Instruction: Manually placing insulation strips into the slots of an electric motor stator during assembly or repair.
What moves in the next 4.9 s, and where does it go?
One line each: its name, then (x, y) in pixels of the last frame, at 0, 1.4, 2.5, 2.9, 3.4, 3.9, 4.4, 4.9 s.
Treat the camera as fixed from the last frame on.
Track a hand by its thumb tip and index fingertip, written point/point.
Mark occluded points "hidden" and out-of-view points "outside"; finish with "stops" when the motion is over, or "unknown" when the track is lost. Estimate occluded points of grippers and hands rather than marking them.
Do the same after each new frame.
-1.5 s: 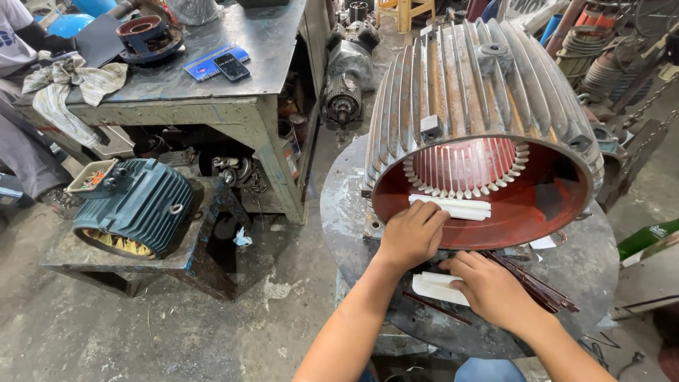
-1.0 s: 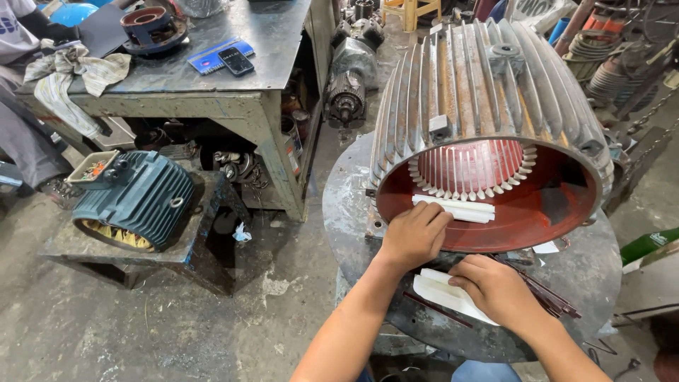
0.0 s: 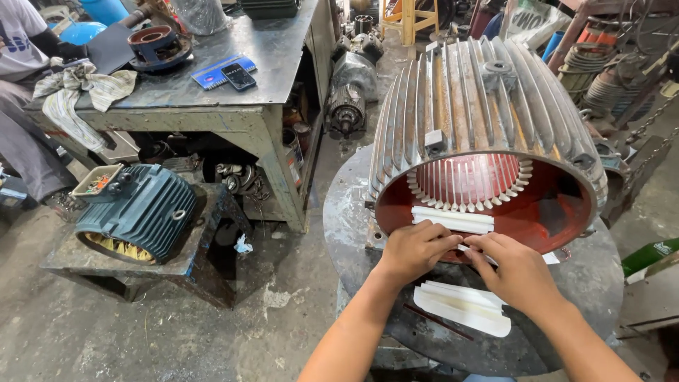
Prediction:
white insulation strip: (465, 248) (462, 244) (467, 236) (465, 221) (462, 219) (467, 219) hidden hidden
white insulation strip: hidden hidden hidden hidden hidden hidden (457, 289) (466, 242)
left hand: (446, 237)/(458, 240) (466, 245)/(463, 235) (450, 228)/(448, 232) (446, 221)/(447, 211) (440, 226)/(442, 210) (448, 230)/(450, 214) (447, 234)/(451, 236) (457, 241)/(456, 236)
right hand: (471, 253)/(465, 243) (475, 250)/(480, 249) (496, 245)/(484, 238) (485, 227)/(482, 216) (462, 252)/(462, 244) (461, 292)/(448, 282) (470, 287)/(465, 285) (468, 253)/(471, 235)

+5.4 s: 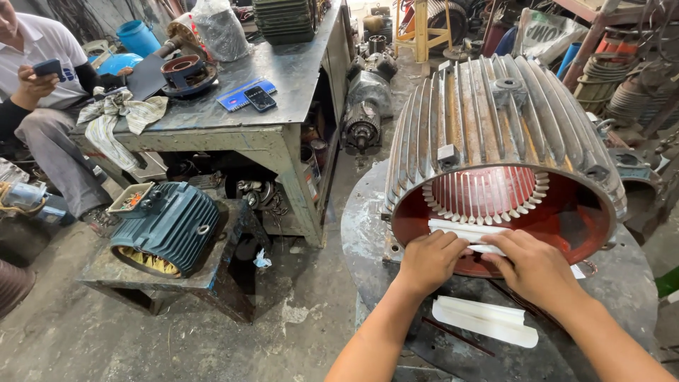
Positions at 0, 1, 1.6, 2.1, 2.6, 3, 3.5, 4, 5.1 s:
white insulation strip: (480, 248) (483, 254) (503, 268) (478, 240) (475, 232) (477, 232) hidden hidden hidden
white insulation strip: hidden hidden hidden hidden hidden (472, 307) (482, 296) (487, 266) (485, 250)
left hand: (469, 246)/(461, 248) (476, 246)/(476, 251) (478, 252)/(478, 255) (466, 245)/(466, 240) (455, 237)/(459, 226) (455, 243)/(453, 230) (465, 248)/(475, 248) (483, 263)/(479, 261) (477, 249)/(472, 246)
right hand: (488, 258)/(484, 240) (486, 261)/(505, 268) (536, 288)/(561, 290) (506, 250)/(505, 242) (496, 232)/(503, 228) (473, 313)/(481, 309) (490, 299)/(471, 287) (483, 277)/(485, 263) (496, 255)/(501, 255)

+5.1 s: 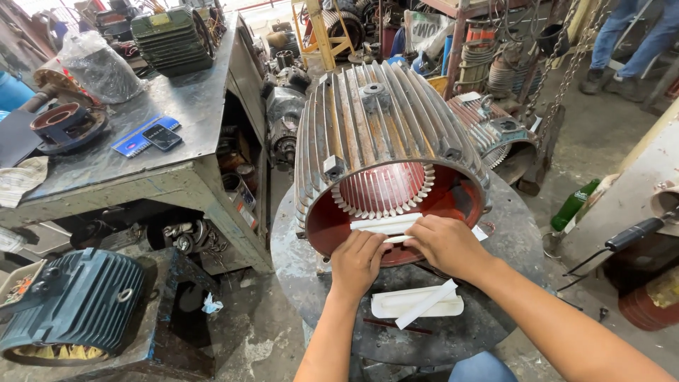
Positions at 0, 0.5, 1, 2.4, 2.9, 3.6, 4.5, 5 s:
white insulation strip: (398, 239) (401, 249) (413, 256) (391, 223) (391, 222) hidden hidden hidden
white insulation strip: (426, 303) (426, 303) (426, 303) (426, 303) (427, 304) (424, 272) (429, 277) (434, 282)
left hand: (389, 240)/(385, 239) (390, 245)/(388, 251) (393, 248)/(389, 257) (377, 229)/(377, 227) (384, 234)/(374, 221) (394, 258)/(395, 242) (424, 274)/(414, 273) (430, 281)/(425, 276)
right hand: (408, 241)/(413, 240) (409, 252)/(419, 251) (435, 262)/(448, 265) (452, 294)/(461, 301) (430, 313)/(428, 291) (435, 276)/(427, 271) (441, 280)/(442, 281) (434, 284)/(433, 274)

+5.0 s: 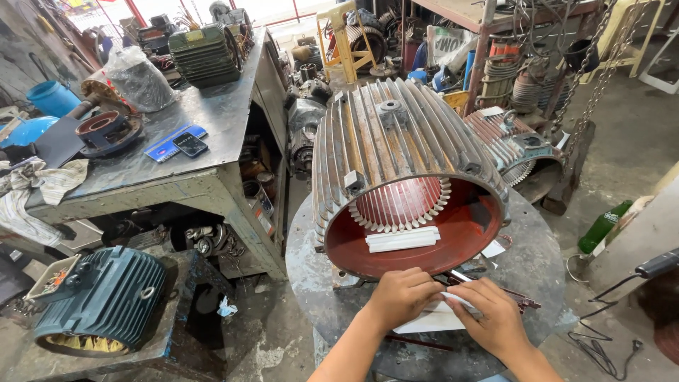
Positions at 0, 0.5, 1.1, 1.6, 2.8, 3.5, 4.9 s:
white insulation strip: (450, 298) (446, 298) (469, 311) (405, 237) stops
left hand: (445, 297)/(440, 292) (442, 292)/(436, 293) (446, 296)/(439, 299) (386, 243)/(392, 242) (446, 315)/(435, 304) (451, 305)/(455, 294) (453, 309)/(451, 306)
right hand: (449, 301)/(448, 290) (460, 304)/(468, 304) (494, 325)/(503, 330) (500, 320)/(505, 330) (458, 318)/(458, 319) (470, 316)/(467, 297) (467, 313)/(470, 316)

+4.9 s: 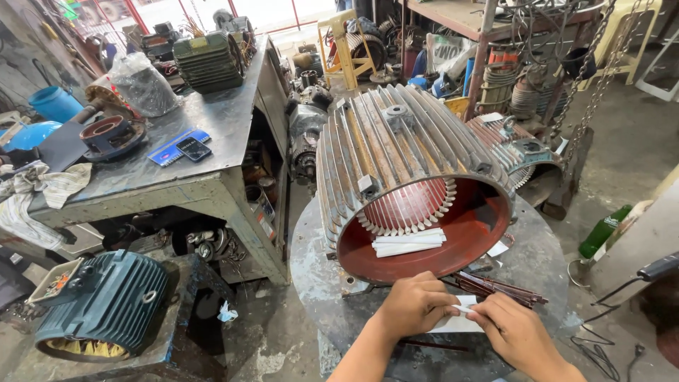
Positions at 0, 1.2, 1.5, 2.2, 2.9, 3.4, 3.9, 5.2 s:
white insulation strip: (462, 310) (468, 317) (470, 319) (438, 253) (406, 240) (406, 240) (406, 240) hidden
stack of white insulation sheets: (453, 320) (453, 320) (453, 320) (453, 320) (453, 320) (420, 314) (427, 323) (443, 323)
left hand: (459, 310)/(456, 307) (454, 310)/(451, 308) (446, 304)/(445, 306) (409, 260)/(407, 256) (385, 242)/(384, 236) (391, 246)/(386, 231) (389, 246)/(385, 238) (434, 302)/(435, 289)
right hand: (472, 315)/(475, 318) (491, 332)/(492, 331) (500, 339)/(502, 340) (496, 332)/(501, 347) (475, 339)/(482, 350) (429, 334)/(424, 320) (443, 324)/(433, 316) (455, 324)/(460, 326)

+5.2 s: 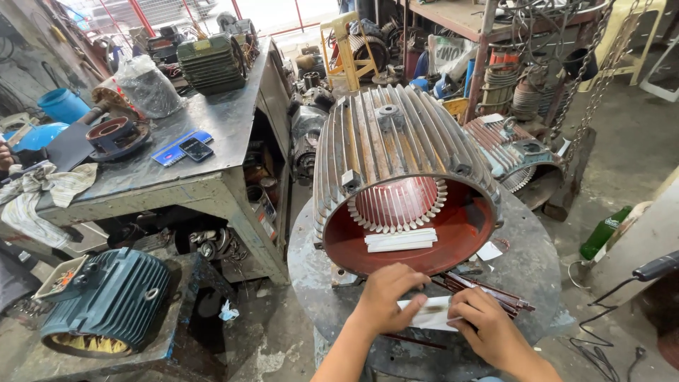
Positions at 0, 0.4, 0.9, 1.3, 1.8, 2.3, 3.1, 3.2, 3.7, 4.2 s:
white insulation strip: (435, 309) (433, 309) (423, 313) (423, 315) (428, 312) (428, 311) (430, 313) (429, 312) (426, 310) (411, 279)
left hand: (425, 295)/(427, 283) (414, 312)/(418, 301) (419, 317)/(418, 304) (421, 317)/(418, 309) (412, 310)/(412, 311) (431, 329)/(422, 302) (412, 308)/(413, 308) (413, 307)/(411, 310) (410, 305)/(409, 306) (392, 279)/(394, 276)
right hand: (449, 319)/(453, 321) (444, 318)/(445, 308) (435, 315)/(434, 316) (431, 319)/(431, 315) (428, 322)/(431, 308) (438, 314)/(440, 312) (430, 323)/(430, 306) (432, 320)/(430, 307) (433, 317)/(431, 304) (426, 286)/(425, 278)

